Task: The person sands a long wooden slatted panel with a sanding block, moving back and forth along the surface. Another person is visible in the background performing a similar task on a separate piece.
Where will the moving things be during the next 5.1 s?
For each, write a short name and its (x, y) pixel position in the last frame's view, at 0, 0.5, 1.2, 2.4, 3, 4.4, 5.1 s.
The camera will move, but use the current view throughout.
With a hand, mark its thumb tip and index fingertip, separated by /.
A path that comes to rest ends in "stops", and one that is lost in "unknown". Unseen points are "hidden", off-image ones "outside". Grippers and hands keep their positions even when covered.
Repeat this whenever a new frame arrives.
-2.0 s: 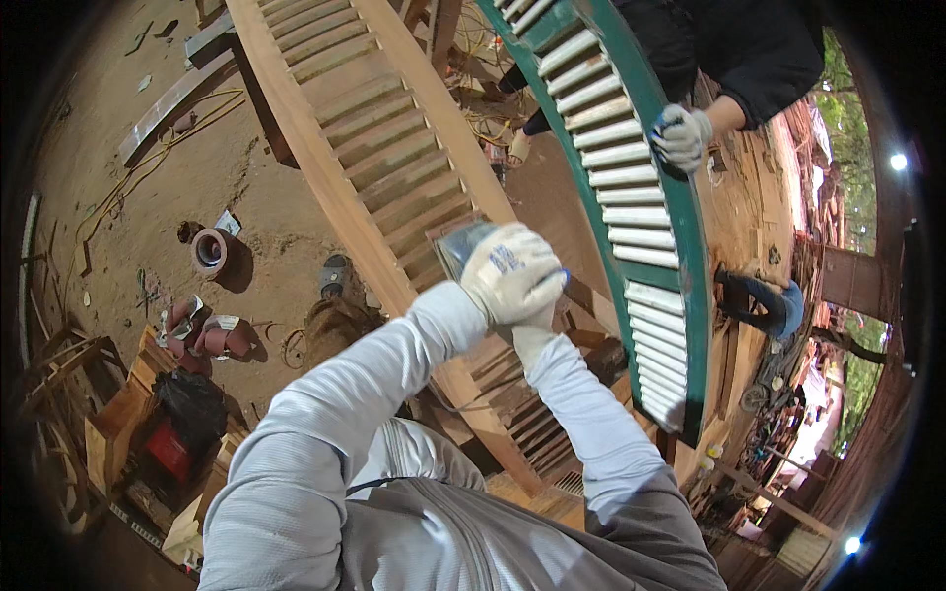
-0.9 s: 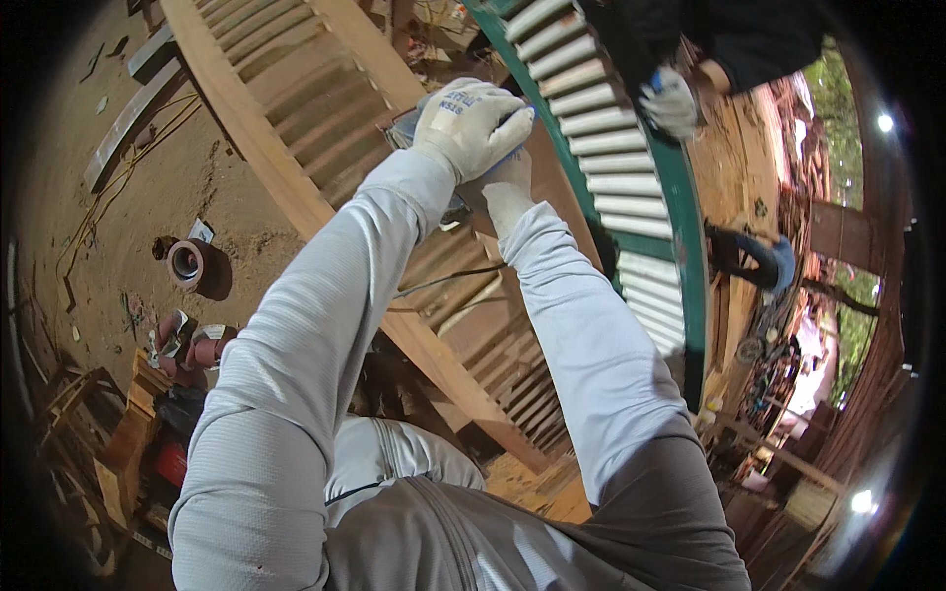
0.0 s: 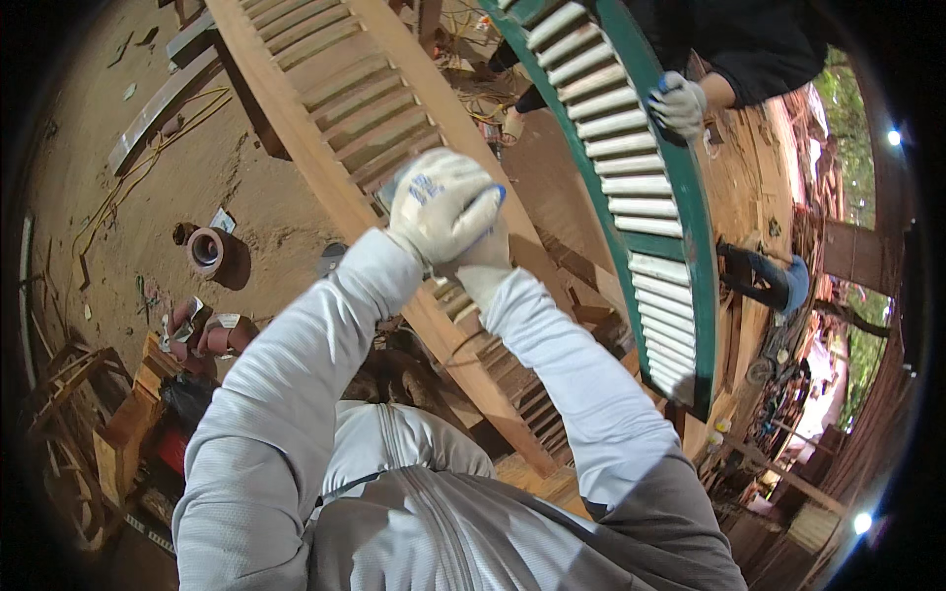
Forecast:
grey-blue corded electric sander: (411, 204) (332, 74) (498, 214) (318, 73) (444, 242) (318, 163) (422, 327)
left hand: (500, 203)/(492, 195) outside (593, 235)/(580, 230) outside (545, 265)/(533, 256) (324, 70)/(326, 73) (509, 378)/(495, 364)
right hand: (426, 225)/(442, 190) (311, 48)/(328, 15) (519, 229)/(539, 203) (284, 44)/(297, 13) (477, 260)/(485, 233) (294, 136)/(304, 97) (441, 361)/(452, 331)

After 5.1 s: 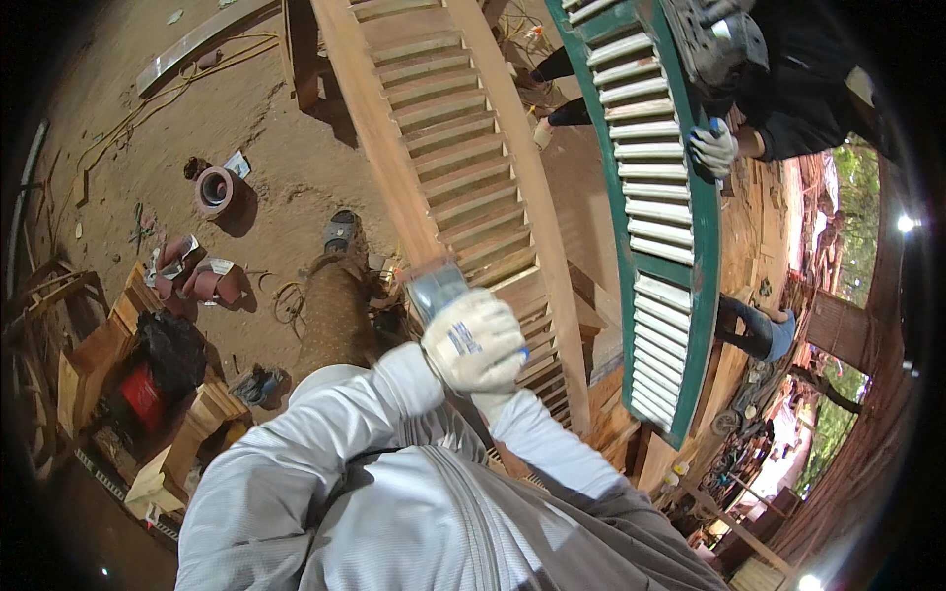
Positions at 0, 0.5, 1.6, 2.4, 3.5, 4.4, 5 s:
grey-blue corded electric sander: (440, 298) (358, 88) (483, 384) (466, 307) (513, 281) (597, 368) (570, 221)
left hand: (521, 362)/(510, 347) outside/(380, 5) (531, 451)/(532, 435) (453, 335)/(482, 310) (523, 266)/(515, 245) (616, 420)/(612, 409) (620, 202)/(608, 198)
right hand: (449, 337)/(467, 309) (328, 71)/(341, 32) (480, 417)/(488, 400) (413, 299)/(421, 281) (467, 248)/(472, 225) (572, 388)/(593, 380) (551, 181)/(548, 178)

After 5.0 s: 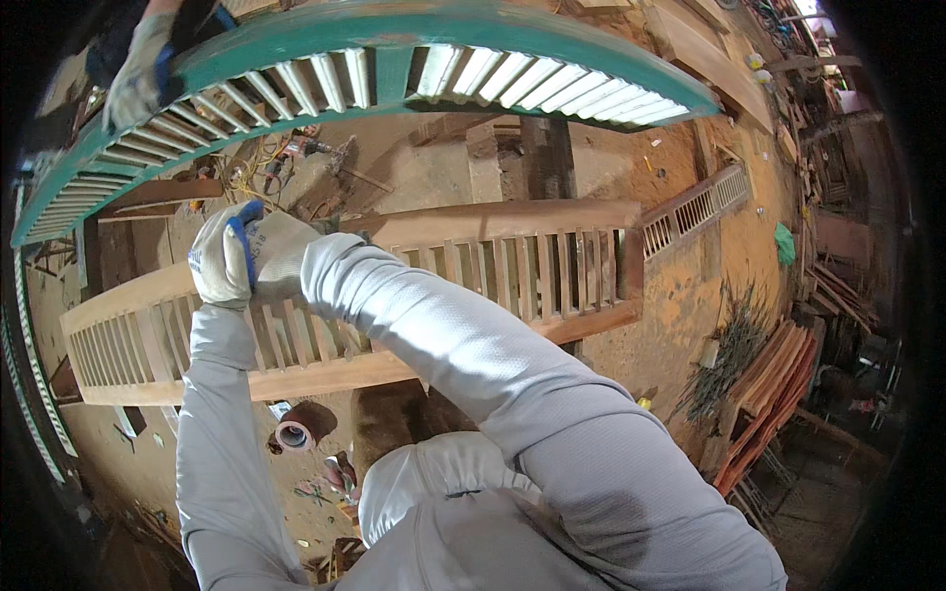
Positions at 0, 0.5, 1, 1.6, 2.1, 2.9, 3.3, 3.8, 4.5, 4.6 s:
grey-blue corded electric sander: (288, 244) (509, 200) (601, 224) (337, 223) (402, 208) (625, 226) (520, 207) (426, 218) (638, 216) (639, 218)
left hand: (243, 214)/(258, 200) (536, 149)/(531, 143) (644, 174)/(634, 166) (315, 168)/(328, 157) (401, 138)/(400, 134) (675, 181)/(663, 173) (544, 143)/(538, 142) (403, 158)/(400, 150) (690, 181)/(678, 174) (690, 181)/(678, 174)
right hand: (247, 264)/(252, 254) (469, 194)/(471, 173) (585, 196)/(588, 176) (305, 237)/(303, 219) (360, 210)/(361, 190) (603, 193)/(608, 176) (485, 194)/(490, 180) (370, 230)/(371, 207) (628, 193)/(633, 180) (630, 194)/(635, 180)

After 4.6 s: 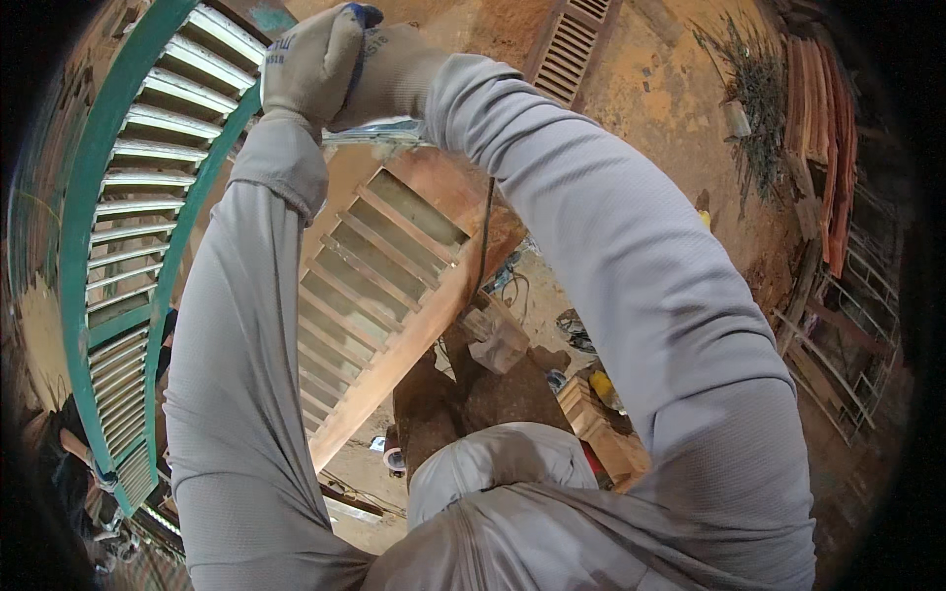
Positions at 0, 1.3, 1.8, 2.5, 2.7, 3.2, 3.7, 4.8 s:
grey-blue corded electric sander: (372, 126) (217, 392) (298, 263) (216, 412) (211, 432) (286, 465) (235, 416) (261, 441)
left hand: (348, 20)/(361, 17) (170, 418)/(173, 385) (228, 210)/(239, 179) (168, 417)/(172, 388) (175, 441)/(176, 414) (307, 479)/(294, 465) (182, 397)/(179, 381) (287, 469)/(272, 453)
right hand: (330, 119)/(342, 82) (212, 421)/(207, 406) (263, 274)/(252, 232) (209, 424)/(205, 409) (210, 450)/(207, 436) (338, 478)/(314, 466) (227, 413)/(205, 385) (293, 452)/(287, 425)

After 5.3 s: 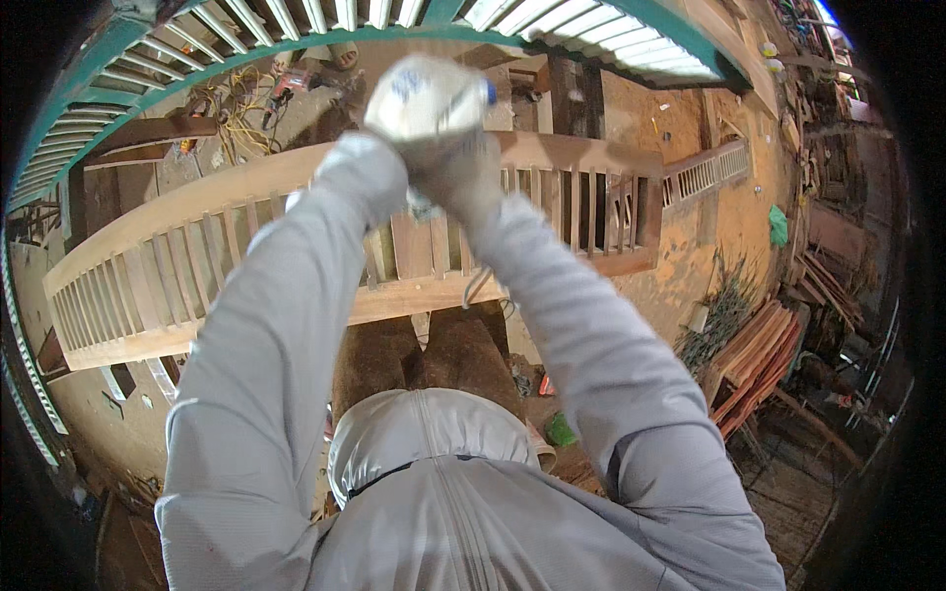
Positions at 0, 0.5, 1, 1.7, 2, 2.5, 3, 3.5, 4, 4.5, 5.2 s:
grey-blue corded electric sander: (424, 185) (434, 280) (441, 196) (445, 181) (460, 278) (464, 177) (465, 193) (484, 256) (507, 155) (474, 216) (473, 220)
left hand: (487, 124)/(488, 107) (497, 339)/(514, 318) (497, 182)/(506, 159) (496, 122)/(514, 108) (523, 342)/(542, 316) (527, 127)/(531, 109) (532, 229)/(543, 203) (547, 319)/(563, 294) (578, 94)/(572, 79) (527, 253)/(543, 232) (532, 271)/(548, 243)
right hand: (397, 157)/(417, 128) (436, 342)/(434, 312) (412, 204)/(432, 169) (415, 159)/(443, 122) (456, 344)/(465, 310) (436, 155)/(462, 127) (460, 237)/(469, 214) (499, 287)/(503, 272) (472, 123)/(500, 94) (453, 265)/(453, 244) (479, 255)/(485, 240)

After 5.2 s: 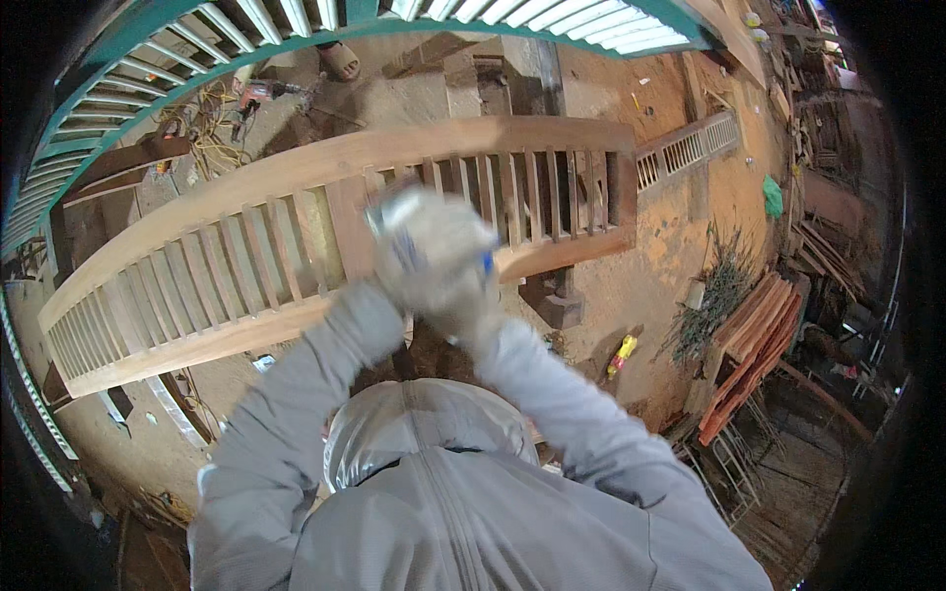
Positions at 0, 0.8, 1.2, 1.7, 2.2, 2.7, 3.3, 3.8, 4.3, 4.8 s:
grey-blue corded electric sander: (409, 219) (460, 170) (472, 193) (460, 166) (472, 248) (498, 195) (497, 155) (499, 176) (497, 238) (493, 127)
left hand: (472, 268)/(487, 236) (528, 215)/(540, 188) (527, 237)/(545, 216) (511, 107)/(522, 85) (540, 312)/(548, 283) (541, 223)/(553, 199) (549, 82)/(565, 66) (541, 213)/(561, 186) (556, 276)/(569, 253) (549, 47)/(546, 30)
right hand: (425, 254)/(429, 237) (466, 211)/(475, 197) (456, 235)/(476, 206) (420, 121)/(446, 86) (479, 294)/(481, 275) (478, 238)/(491, 201) (469, 114)/(493, 91) (476, 231)/(499, 186) (505, 285)/(516, 247) (445, 96)/(476, 61)

